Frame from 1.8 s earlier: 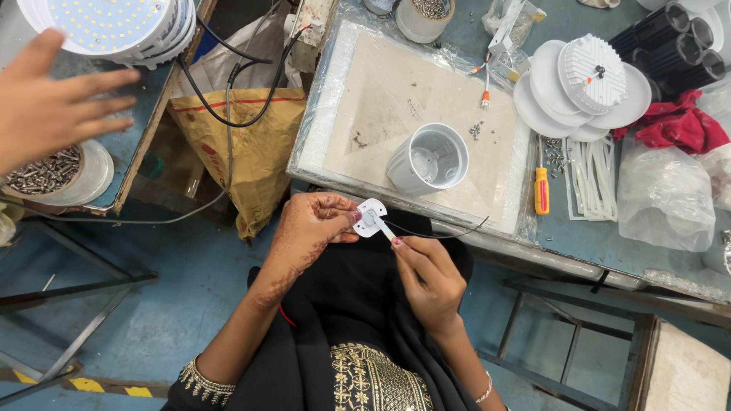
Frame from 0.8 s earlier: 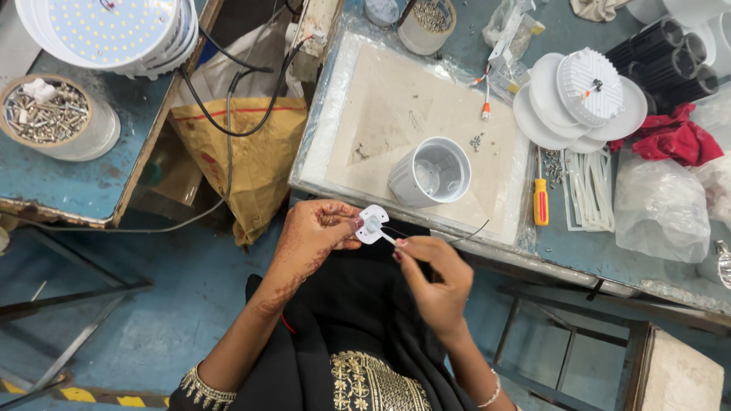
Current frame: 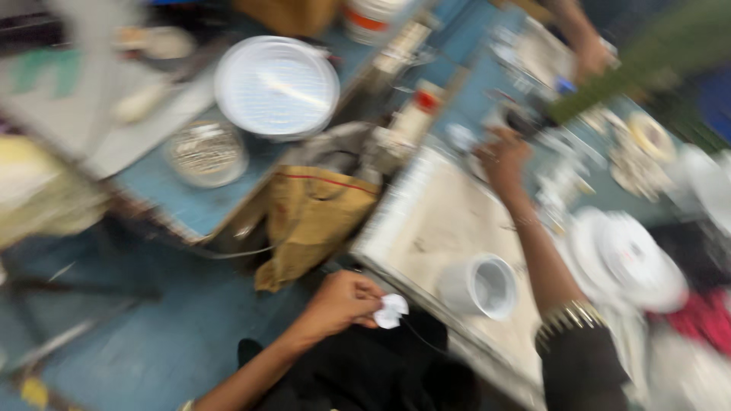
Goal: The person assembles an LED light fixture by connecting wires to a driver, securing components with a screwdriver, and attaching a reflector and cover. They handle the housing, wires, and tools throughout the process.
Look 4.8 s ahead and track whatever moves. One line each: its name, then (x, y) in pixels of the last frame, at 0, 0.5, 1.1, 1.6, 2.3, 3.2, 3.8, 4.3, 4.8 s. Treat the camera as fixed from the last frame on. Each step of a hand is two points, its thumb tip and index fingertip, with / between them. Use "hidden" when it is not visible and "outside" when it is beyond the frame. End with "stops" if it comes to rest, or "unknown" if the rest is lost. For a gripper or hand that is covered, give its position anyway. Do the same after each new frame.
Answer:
white LED chip module with red and black wires: (391, 311) (394, 319) (369, 328) (329, 325) (372, 294) (475, 309) (511, 346) (510, 290) (472, 290)
round tub of screws with white bits: (206, 152) (206, 152) (206, 152) (229, 254) (540, 193) stops
left hand: (382, 303)/(386, 301) (386, 313)/(387, 309) (359, 322)/(363, 319) (316, 302)/(322, 299) (353, 283)/(361, 280) (460, 299)/(463, 297) (489, 325)/(500, 328) (489, 273)/(492, 272) (476, 280)/(471, 277)
right hand: (474, 147)/(486, 127) (466, 242)/(463, 220) (178, 196)/(186, 111) (213, 289)/(218, 218) (516, 191)/(551, 169) (494, 332)/(480, 315) (528, 359)/(521, 347) (529, 323)/(520, 299) (490, 312)/(479, 306)

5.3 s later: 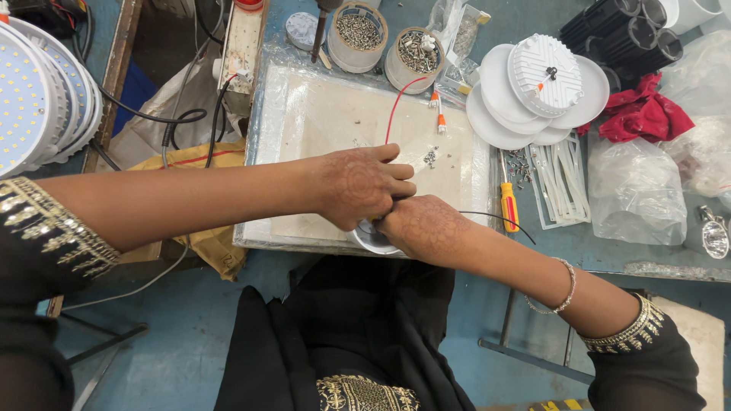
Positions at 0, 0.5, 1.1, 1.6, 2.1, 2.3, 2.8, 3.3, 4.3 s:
white LED chip module with red and black wires: hidden hidden (370, 221) (375, 227) (370, 228) (371, 228) (382, 229) (383, 230) hidden
white cylindrical lamp housing: (375, 232) (375, 232) (375, 232) (375, 232) (378, 223) (380, 222) (388, 220) stops
left hand: (358, 216)/(360, 209) (344, 270)/(360, 216) (348, 268)/(361, 225) (356, 227)/(361, 213) (363, 216)/(357, 217) (370, 220)/(359, 218) (369, 221)/(379, 207) (364, 223)/(372, 219) (368, 218)/(375, 210)
right hand: (395, 234)/(395, 232) (392, 238)/(387, 231) (387, 370)/(386, 361) (379, 312)/(384, 302) (335, 238)/(404, 203) (346, 244)/(398, 191) (381, 252)/(377, 176) (431, 198)/(424, 174) (363, 90)/(358, 83)

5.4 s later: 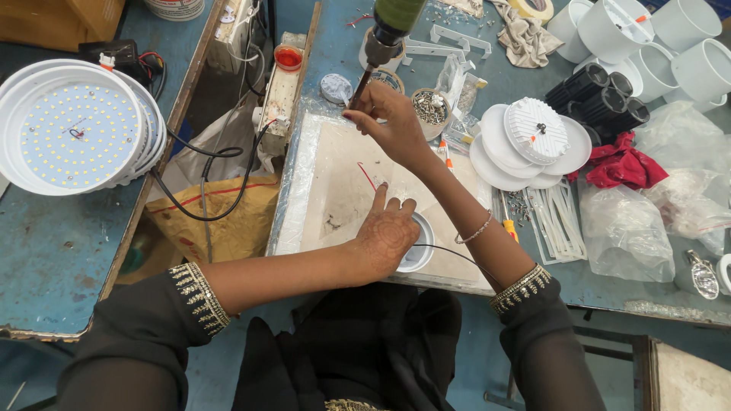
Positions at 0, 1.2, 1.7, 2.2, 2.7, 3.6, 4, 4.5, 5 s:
green electric screwdriver: (393, 21) (393, 21) (473, 82) (629, 204) (588, 224) (565, 229) (548, 240) (553, 228) (623, 198)
right hand: (347, 115)/(358, 115) (389, 113)/(372, 73) unknown

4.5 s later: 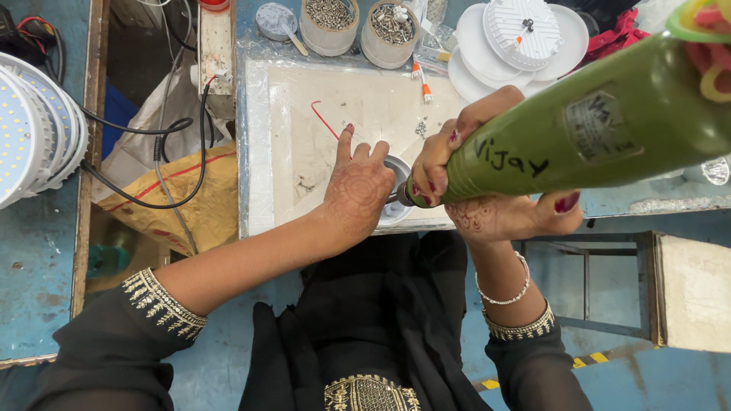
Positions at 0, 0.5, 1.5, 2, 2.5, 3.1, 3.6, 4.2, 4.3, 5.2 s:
green electric screwdriver: (565, 137) (650, 81) (699, 1) outside outside outside outside outside outside (606, 10)
left hand: (369, 196)/(374, 188) (376, 197)/(374, 185) (426, 126)/(424, 116) (439, 126)/(435, 120) (389, 113)/(391, 113) (383, 136)/(379, 130) (385, 140)/(373, 132) (386, 213)/(313, 158) (409, 222)/(326, 171) (384, 233)/(383, 186)
right hand: (590, 188)/(473, 139) (730, 72)/(628, 48) outside/(638, 21) (721, 16)/(604, 12) outside outside outside outside outside (589, 12)/(538, 12)

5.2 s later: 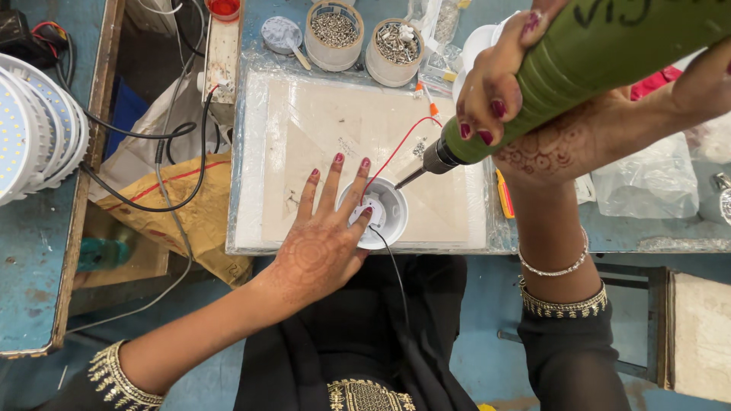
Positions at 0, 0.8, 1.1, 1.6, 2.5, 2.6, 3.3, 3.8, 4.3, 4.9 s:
green electric screwdriver: (588, 57) (577, 65) (565, 84) (546, 102) (532, 110) (524, 112) (522, 111) (488, 82) (494, 86) (502, 94)
right hand: (565, 61)/(515, 56) (651, 71)/(515, 75) (687, 122)/(496, 104) (629, 137)/(468, 116) (569, 164)/(442, 128) (565, 164)/(438, 131) (515, 163)/(420, 139) (542, 155)/(429, 135) (521, 156)/(412, 125) (525, 165)/(425, 125)

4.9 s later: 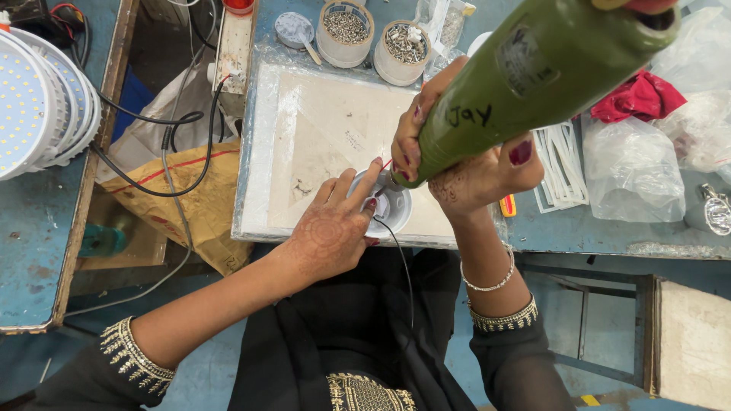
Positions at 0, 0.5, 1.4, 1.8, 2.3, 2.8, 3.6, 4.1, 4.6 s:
white LED chip module with red and black wires: (379, 205) (379, 206) (372, 206) (370, 209) (370, 208) (371, 208) (366, 210) (367, 221) (365, 225)
white cylindrical lamp housing: (380, 204) (380, 206) (379, 204) (378, 204) (379, 207) (380, 206) (375, 208) (374, 228) (372, 233)
green electric screwdriver: (514, 80) (511, 85) (572, 55) (593, 117) (579, 165) (569, 174) (573, 79) (458, 42) (373, 34)
left hand: (363, 242)/(365, 208) (358, 242)/(364, 208) (366, 246)/(375, 209) (386, 260)/(350, 157) (383, 242)/(364, 171) (384, 243)/(363, 171) (383, 244)/(359, 175) (379, 255)/(359, 192) (379, 256)/(356, 200)
right hand: (536, 143)/(438, 112) (543, 141)/(435, 121) (632, 129)/(490, 106) (648, 191)/(498, 155) (600, 224)/(473, 166) (512, 209)/(463, 160) (457, 138)/(468, 122) (504, 20)/(494, 20) unknown

